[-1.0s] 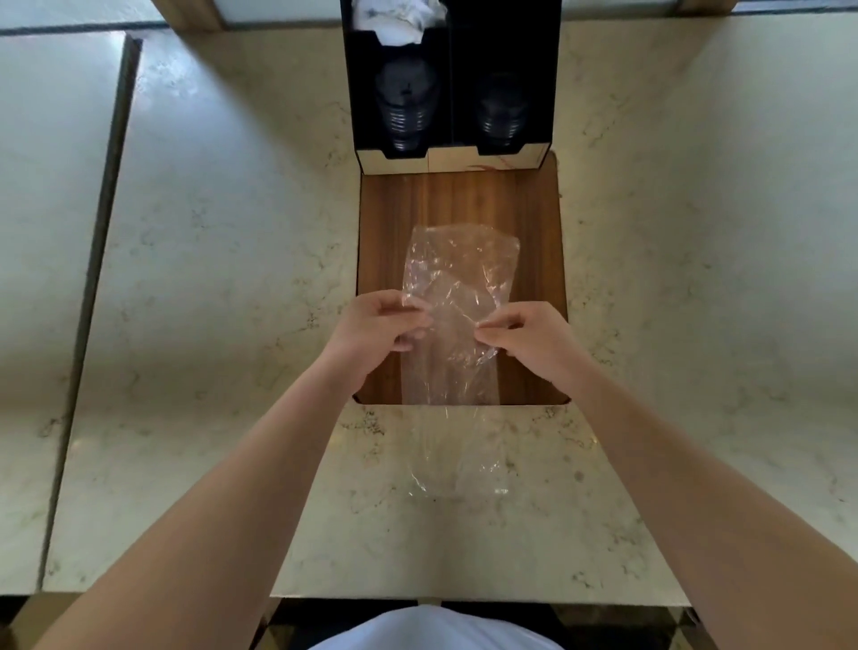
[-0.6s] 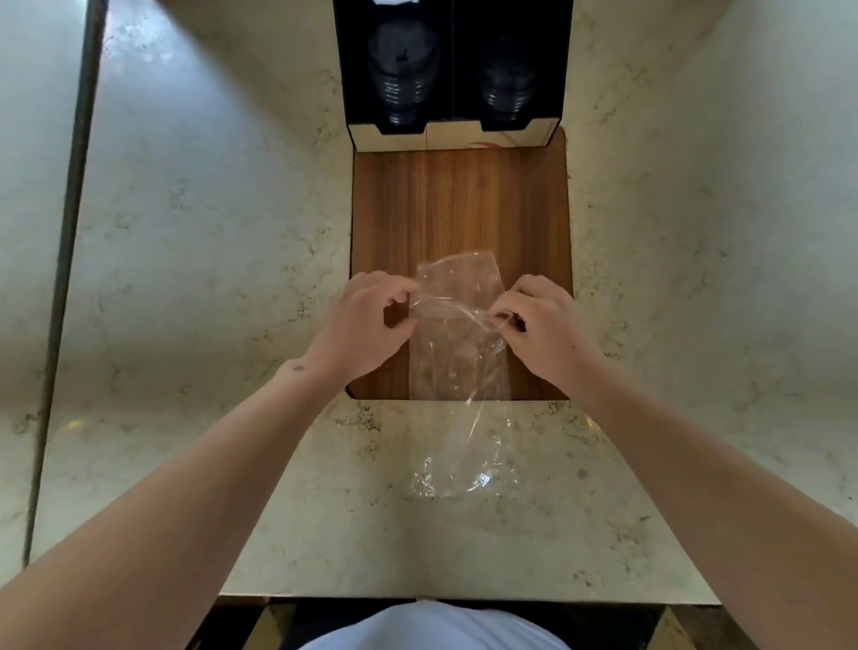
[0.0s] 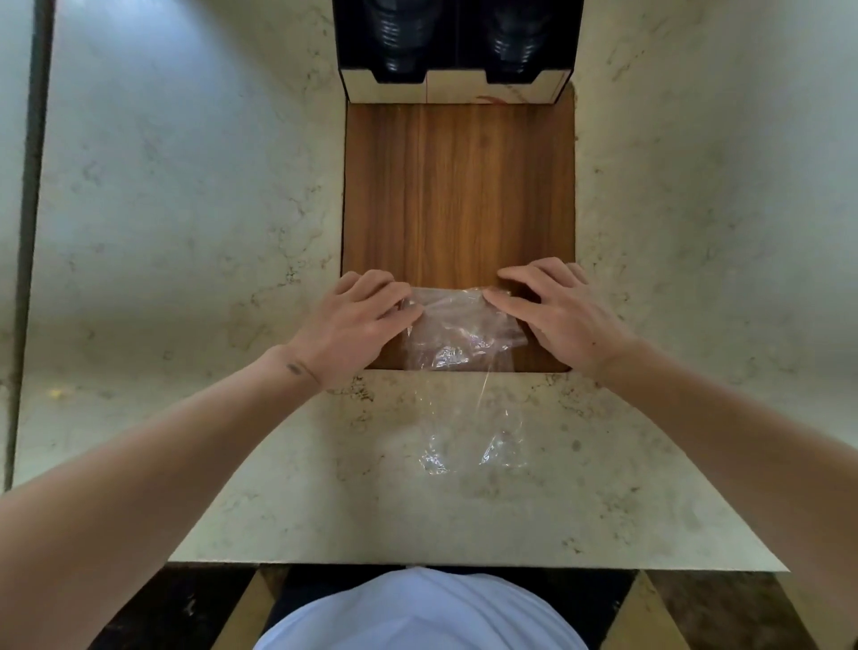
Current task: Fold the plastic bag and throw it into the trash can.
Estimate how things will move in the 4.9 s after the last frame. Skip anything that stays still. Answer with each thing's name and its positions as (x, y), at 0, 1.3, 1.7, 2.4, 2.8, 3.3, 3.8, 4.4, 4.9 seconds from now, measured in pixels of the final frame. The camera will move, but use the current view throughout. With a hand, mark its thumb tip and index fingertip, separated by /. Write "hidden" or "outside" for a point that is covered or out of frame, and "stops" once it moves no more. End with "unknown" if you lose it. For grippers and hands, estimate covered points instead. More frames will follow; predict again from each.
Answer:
clear plastic bag: (464, 373) (492, 277) (543, 290) (431, 280) (432, 296) (430, 357) (440, 359) (443, 338) (451, 338)
left hand: (376, 313)/(408, 305) (431, 300)/(407, 313) (406, 304)/(398, 340) (411, 231)/(425, 227) (393, 259)/(391, 251) (366, 270)/(376, 270) (398, 293)/(392, 293) (417, 306)/(396, 309) (421, 341)/(410, 341)
right hand: (528, 306)/(495, 286) (537, 274)/(548, 276) (549, 330)/(539, 331) (454, 240)/(475, 222) (463, 249)/(464, 246) (490, 277)/(486, 280) (493, 277)/(479, 291) (473, 330)/(485, 328) (474, 324)/(493, 328)

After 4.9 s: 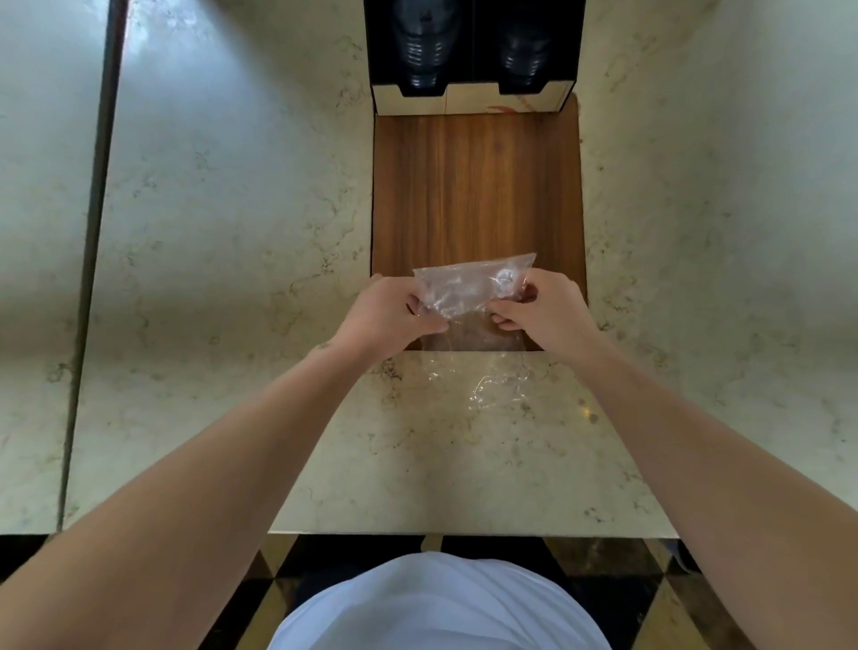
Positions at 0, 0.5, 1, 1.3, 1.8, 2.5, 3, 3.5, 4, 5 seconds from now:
clear plastic bag: (473, 319) (468, 346) (472, 356) (463, 354) (467, 355) (472, 376) (480, 347) (499, 348) (669, 393) (829, 618)
left hand: (446, 322)/(436, 322) (402, 324)/(422, 325) (423, 350)/(419, 348) (457, 369)/(447, 327) (463, 371)/(446, 318) (437, 361)/(427, 356) (456, 353)/(461, 341) (432, 349)/(460, 351) (638, 359)/(655, 336) outside
right hand: (494, 307)/(512, 309) (519, 338)/(507, 333) (519, 337)/(503, 340) (466, 359)/(465, 320) (472, 370)/(476, 319) (504, 366)/(526, 345) (504, 348)/(504, 348) (544, 342)/(538, 342) (697, 417)/(687, 411) outside/(818, 640)

